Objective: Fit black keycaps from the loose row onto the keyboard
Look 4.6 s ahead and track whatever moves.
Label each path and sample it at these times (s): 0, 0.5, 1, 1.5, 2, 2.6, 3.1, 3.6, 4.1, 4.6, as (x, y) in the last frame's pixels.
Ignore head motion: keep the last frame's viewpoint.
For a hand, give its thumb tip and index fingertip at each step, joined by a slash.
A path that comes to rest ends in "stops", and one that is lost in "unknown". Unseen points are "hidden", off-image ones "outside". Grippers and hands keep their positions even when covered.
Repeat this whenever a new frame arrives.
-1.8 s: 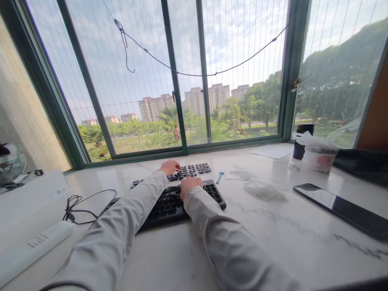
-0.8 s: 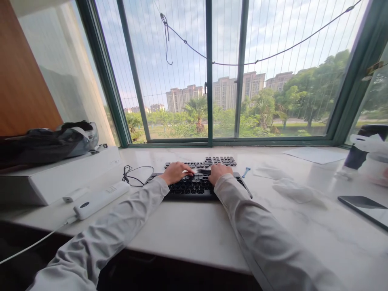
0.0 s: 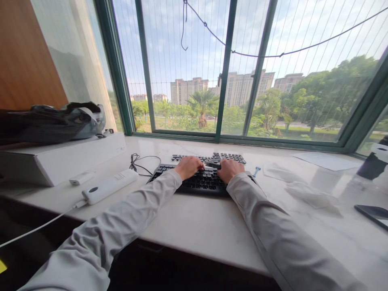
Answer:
dark gray keycap prying tool: (213, 165) (214, 164) (213, 163) (230, 153) (229, 155) (228, 157) (229, 158) (225, 156) (219, 154) (216, 154)
left hand: (203, 168)/(203, 170) (203, 167)/(202, 169) (204, 168)/(203, 170) (206, 169)/(206, 169) (210, 178)/(209, 175) (209, 179)/(209, 174) (208, 179)/(209, 174) (208, 179)/(209, 175) (210, 180)/(209, 176) (210, 179)/(206, 175)
right hand: (221, 170)/(222, 168) (220, 169)/(221, 168) (219, 168)/(220, 166) (220, 149)/(220, 159) (221, 148)/(221, 160) (218, 151)/(220, 161) (218, 154)/(220, 161) (215, 152)/(218, 162) (209, 152)/(213, 164) (205, 153)/(211, 165)

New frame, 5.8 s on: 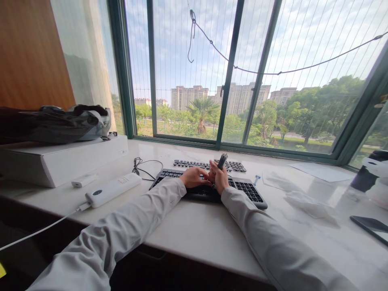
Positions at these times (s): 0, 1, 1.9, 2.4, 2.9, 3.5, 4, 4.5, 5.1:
dark gray keycap prying tool: (221, 162) (236, 164) (240, 163) (221, 158) (220, 159) (218, 162) (222, 162) (214, 174) (214, 176)
black keycap: hidden hidden (208, 164) (208, 162) (207, 160) (207, 163) (206, 164) (200, 163) hidden
left hand: (212, 185)/(208, 183) (216, 182)/(212, 172) (212, 166)/(211, 163) (211, 165)/(207, 160) (210, 163)/(209, 159) (210, 166)/(209, 163) (207, 167)/(207, 163) (202, 163)/(201, 162) (211, 160)/(210, 160)
right hand: (210, 161)/(216, 172) (227, 156)/(227, 168) (230, 154)/(230, 165) (211, 161)/(212, 165) (211, 162)/(210, 167) (210, 164)/(211, 169) (220, 166)/(220, 168) (221, 179)/(222, 176) (220, 181)/(220, 175)

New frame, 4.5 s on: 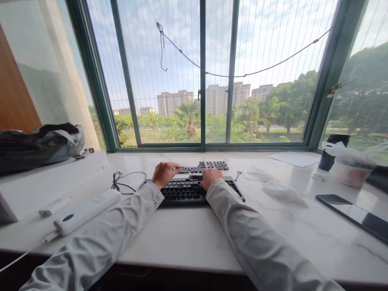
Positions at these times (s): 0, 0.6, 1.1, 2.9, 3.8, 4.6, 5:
left hand: (182, 169)/(182, 167) (195, 163)/(194, 163) (196, 165)/(196, 164) (195, 163)/(197, 163) (195, 163)/(197, 165) (192, 156)/(193, 160) (185, 169)/(186, 169)
right hand: (203, 181)/(204, 178) (202, 183)/(203, 177) (202, 183)/(202, 177) (202, 183)/(202, 177) (202, 184)/(202, 177) (202, 183)/(202, 177) (199, 174)/(198, 173)

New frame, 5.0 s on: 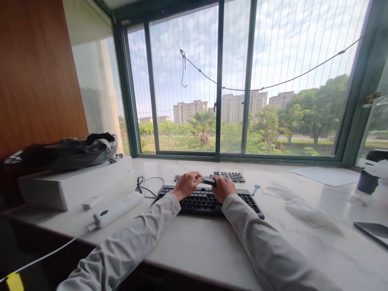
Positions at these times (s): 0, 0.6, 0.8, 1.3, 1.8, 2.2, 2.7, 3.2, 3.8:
dark gray keycap prying tool: (209, 182) (215, 177) (220, 175) (223, 177) (222, 177) (221, 177) (218, 174) (213, 175) (224, 174)
left hand: (202, 178)/(202, 178) (204, 198)/(203, 195) stops
right hand: (215, 184)/(213, 183) (207, 176)/(207, 180) (210, 172)/(210, 177) (212, 172)/(213, 178) (211, 174)/(213, 180) (210, 175)/(212, 181) (209, 174)/(211, 180) (204, 173)/(209, 185) (214, 171)/(217, 181)

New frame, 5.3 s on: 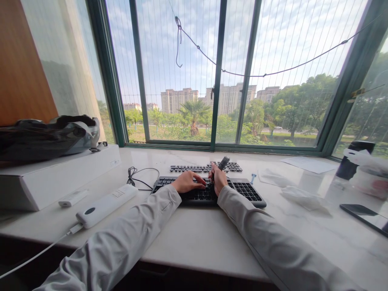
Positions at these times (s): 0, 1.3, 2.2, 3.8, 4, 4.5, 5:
dark gray keycap prying tool: (222, 165) hidden (209, 164) (215, 164) (207, 171) (199, 176) (199, 175)
black keycap: hidden hidden hidden hidden (200, 176) (196, 168) hidden
left hand: (206, 188)/(206, 185) (205, 188)/(205, 185) (204, 188)/(201, 187) (204, 185)/(203, 184) (202, 178)/(201, 177) (193, 174)/(198, 169) (192, 176)/(197, 170)

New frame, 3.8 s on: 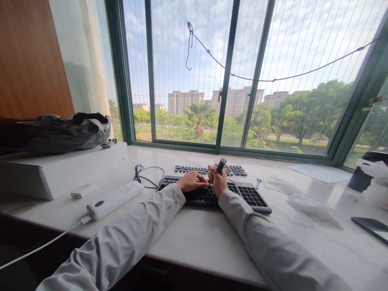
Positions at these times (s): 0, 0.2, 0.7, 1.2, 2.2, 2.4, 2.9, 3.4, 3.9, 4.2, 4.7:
dark gray keycap prying tool: (221, 167) (212, 172) (204, 177) (204, 176) (204, 176) (204, 176) (205, 176) (203, 179) stops
black keycap: hidden (205, 177) (201, 170) hidden hidden hidden (200, 169) (198, 168) (198, 169) (194, 168) (195, 167)
left hand: (209, 186)/(208, 186) (207, 179)/(206, 178) (198, 175)/(203, 171) (197, 177)/(202, 172) (200, 175)/(206, 171) (201, 175)/(205, 170) (199, 172)/(200, 168) (200, 171)/(200, 167) (200, 171)/(200, 168) (197, 168)/(195, 165) (198, 167)/(195, 165)
right hand: (210, 166)/(213, 177) (207, 171)/(209, 177) (207, 178)/(208, 178) (208, 178)/(208, 174) (208, 178)/(207, 175) (208, 177)/(207, 175) (208, 178)/(207, 173) (208, 181)/(206, 176) stops

